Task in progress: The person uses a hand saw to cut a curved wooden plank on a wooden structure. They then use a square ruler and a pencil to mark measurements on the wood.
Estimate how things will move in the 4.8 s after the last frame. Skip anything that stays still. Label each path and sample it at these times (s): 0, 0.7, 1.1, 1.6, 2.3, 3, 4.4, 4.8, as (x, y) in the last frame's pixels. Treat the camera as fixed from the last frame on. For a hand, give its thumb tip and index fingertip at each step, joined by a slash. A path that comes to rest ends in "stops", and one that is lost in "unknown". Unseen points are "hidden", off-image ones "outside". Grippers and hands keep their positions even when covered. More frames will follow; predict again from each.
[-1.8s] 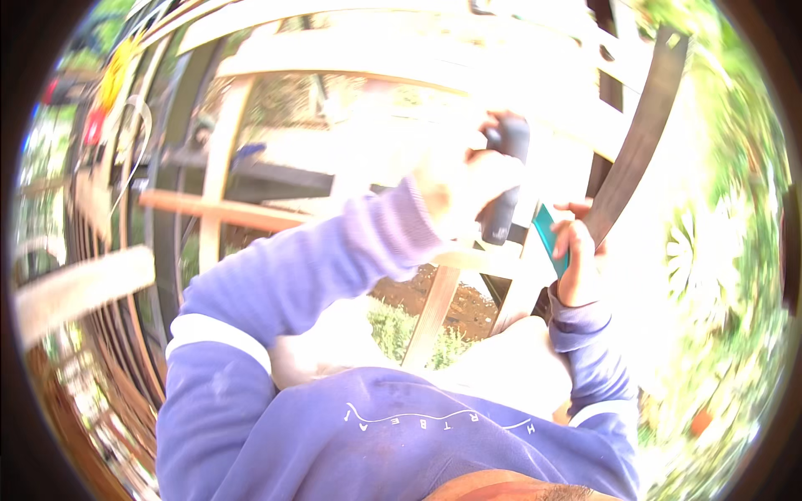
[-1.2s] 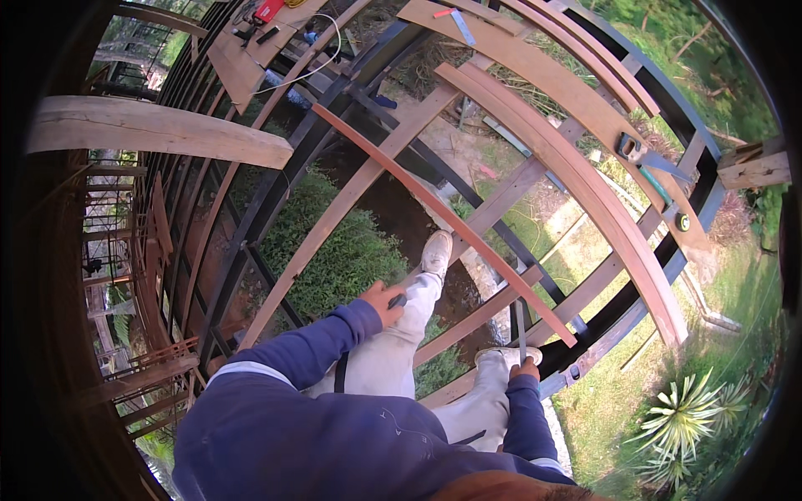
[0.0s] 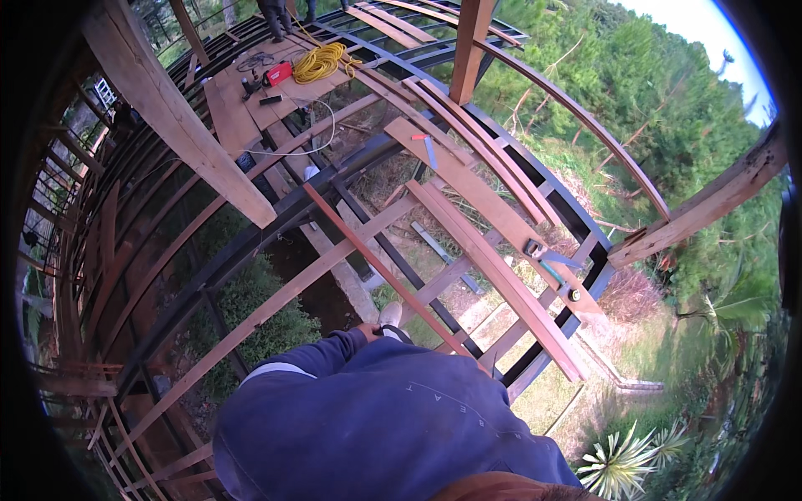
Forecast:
try square with teal handle: hidden hidden hidden (495, 366) (498, 366) (481, 374) (396, 359) (427, 389)
left hand: (386, 338)/(385, 332) (378, 346)/(381, 343) (392, 340)/(391, 338) (388, 351)/(389, 348) (388, 343)/(383, 338) (375, 342)/(374, 333) (365, 376)/(366, 376) (422, 367)/(425, 366)
right hand: (500, 409)/(506, 410) (514, 416)/(519, 417) (513, 417)/(517, 417) (503, 414)/(508, 415) (490, 412)/(495, 413) (471, 404)/(476, 403) (384, 373)/(384, 369) (447, 379)/(457, 385)

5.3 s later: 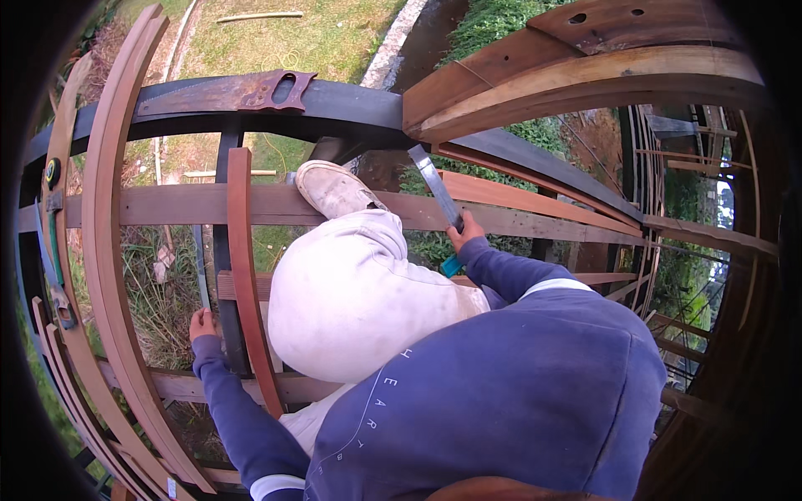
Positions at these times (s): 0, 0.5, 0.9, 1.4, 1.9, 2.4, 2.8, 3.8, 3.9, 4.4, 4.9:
hand saw with brown wooden handle: (238, 94) (238, 94) (238, 94) (223, 102) (213, 120) (239, 158) (214, 157) (198, 301) (197, 310) (177, 362) (202, 424)
try square with teal handle: (444, 200) (475, 185) (473, 185) hidden hidden hidden hidden hidden hidden (382, 361) (382, 361)
long reddish-brown wooden plank: (244, 294) (244, 294) (244, 294) (259, 344) (245, 371) (246, 373) (254, 417) (261, 455) (265, 459) stops
left hand: (207, 308)/(207, 308) (206, 308)/(207, 305) (212, 309)/(211, 309) (257, 259)/(233, 269) (229, 265)/(217, 279) (227, 255)/(223, 276) (211, 278)/(217, 294) (227, 392)/(230, 398) (232, 400)/(236, 406) (244, 423)/(252, 426) (242, 417)/(249, 418)
right hand: (447, 229)/(460, 219) (464, 189)/(475, 191) (464, 201)/(480, 197) (305, 126)/(281, 102) (272, 141)/(260, 119) (309, 142)/(309, 137) (285, 141)/(290, 140) (246, 284)/(237, 274) (238, 300)/(231, 286) (195, 372)/(188, 354) (243, 434)/(238, 423)

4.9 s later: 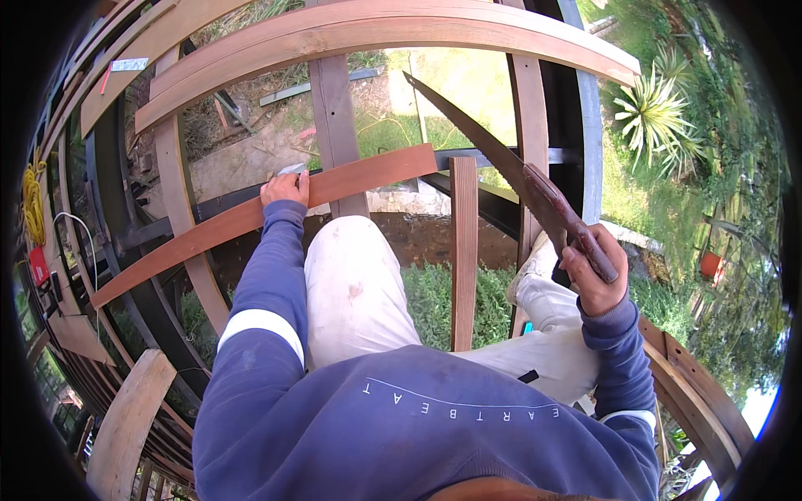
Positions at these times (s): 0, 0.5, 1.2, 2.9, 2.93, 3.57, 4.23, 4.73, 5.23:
hand saw with brown wooden handle: (526, 185) (470, 226) (456, 239) (456, 246) (454, 236) (455, 247) (445, 219) (450, 242) (436, 199)
left hand: (306, 172)/(297, 181) (312, 180)/(301, 193) (355, 147)/(344, 153) (412, 173)/(395, 170) (413, 172)/(396, 169) (418, 172)/(399, 171) (412, 175)/(394, 169) (401, 167)/(388, 165) (307, 185)/(295, 198)
right hand: (568, 253)/(572, 247) (491, 297)/(497, 296) (465, 300)/(471, 300) (469, 306)/(474, 307) (467, 298)/(471, 300) (468, 305)/(469, 302) (460, 286)/(463, 288) (466, 299)/(468, 302) (447, 251)/(450, 251)

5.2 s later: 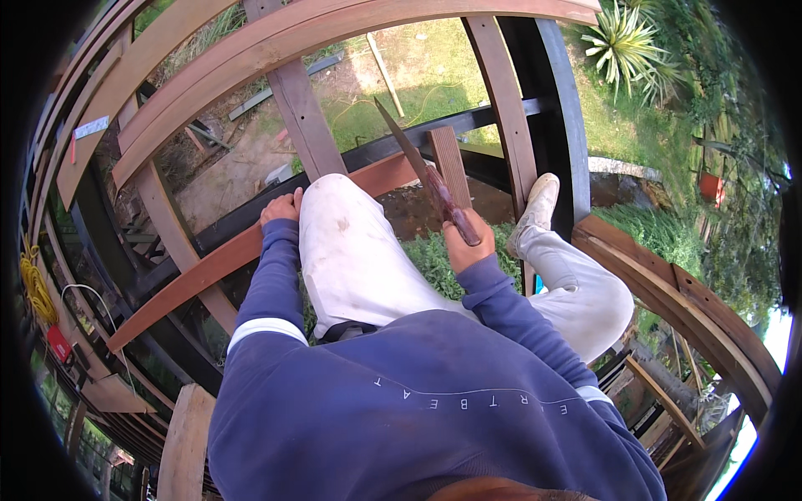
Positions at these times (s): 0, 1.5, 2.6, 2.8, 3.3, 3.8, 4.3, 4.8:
hand saw with brown wooden handle: (426, 173) (434, 169) (389, 108) (416, 151) (443, 182) (387, 117) (450, 202) (443, 192)
long reddish-brown wooden plank: (248, 244) (242, 212) (239, 212) (239, 218) stops
left hand: (298, 186)/(289, 201) (283, 147)/(280, 163) (284, 146)/(282, 160) (281, 149)/(279, 164) (282, 149)/(279, 165) (285, 146)/(281, 159) (289, 152)/(287, 166) (290, 151)/(286, 168)
right hand: (447, 223)/(450, 222) (470, 226)/(472, 225) (429, 164)/(432, 165) (451, 204)/(452, 203) (474, 234)/(474, 233) (413, 154)/(416, 153) (483, 258)/(482, 259) (470, 244)/(470, 241)

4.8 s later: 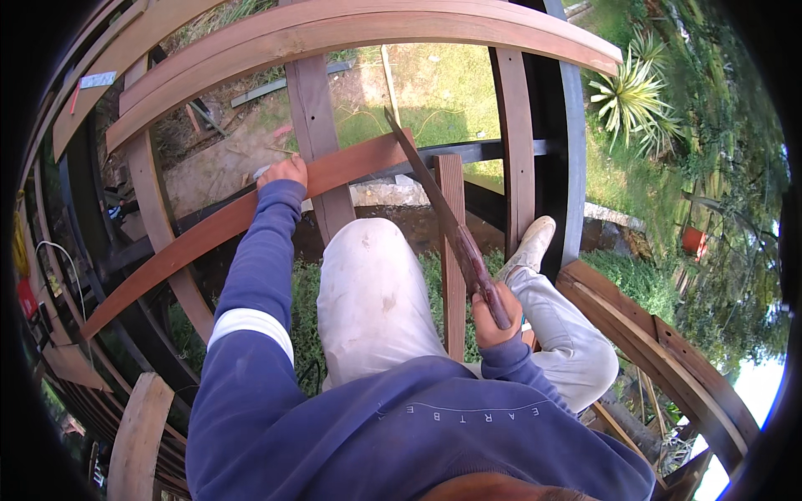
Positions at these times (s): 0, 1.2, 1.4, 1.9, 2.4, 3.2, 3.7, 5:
hand saw with brown wooden handle: (452, 225) (436, 199) (427, 178) (413, 142) (412, 139) (433, 189) (432, 193) (421, 179)
left hand: (295, 154)/(288, 170) (295, 154)/(287, 170) (298, 153)/(289, 169) (298, 152)/(290, 166) (297, 151)/(290, 166) (298, 155)/(291, 169) (298, 167)/(295, 178) (313, 170)/(289, 159)
right hand: (472, 282)/(473, 279) (461, 262)/(464, 263) (455, 243)/(457, 242) (439, 215)/(442, 218) (436, 207)/(438, 209) (464, 272)/(466, 271) (467, 269)/(467, 271) (440, 242)/(444, 242)

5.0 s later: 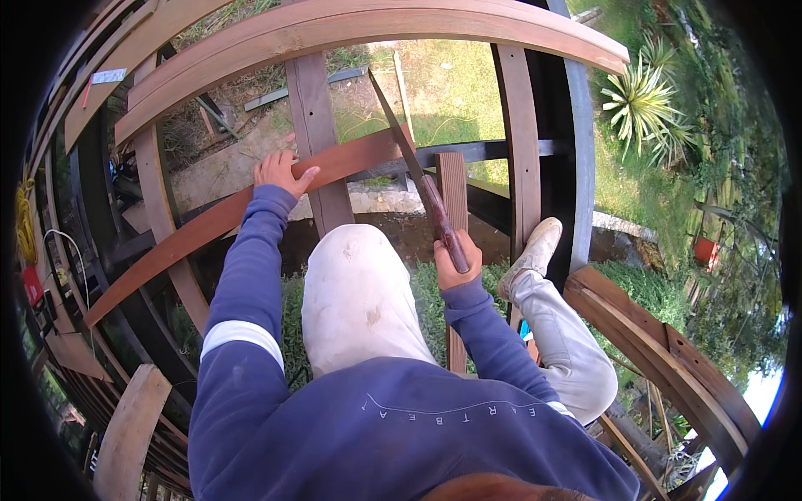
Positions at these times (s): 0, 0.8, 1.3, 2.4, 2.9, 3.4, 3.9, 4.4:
hand saw with brown wooden handle: (420, 178) (434, 206) (443, 223) (423, 172) (418, 166) (438, 219) (456, 259) (445, 231)
left hand: (314, 170)/(291, 158) (318, 195)/(294, 170) (317, 195)/(295, 171) stops
right hand: (439, 242)/(443, 243) (455, 273)/(458, 274) (467, 286)/(466, 285) (445, 243)/(447, 240) (443, 237)/(446, 238) (458, 282)/(461, 283) (473, 325)/(474, 321) (465, 299)/(467, 297)

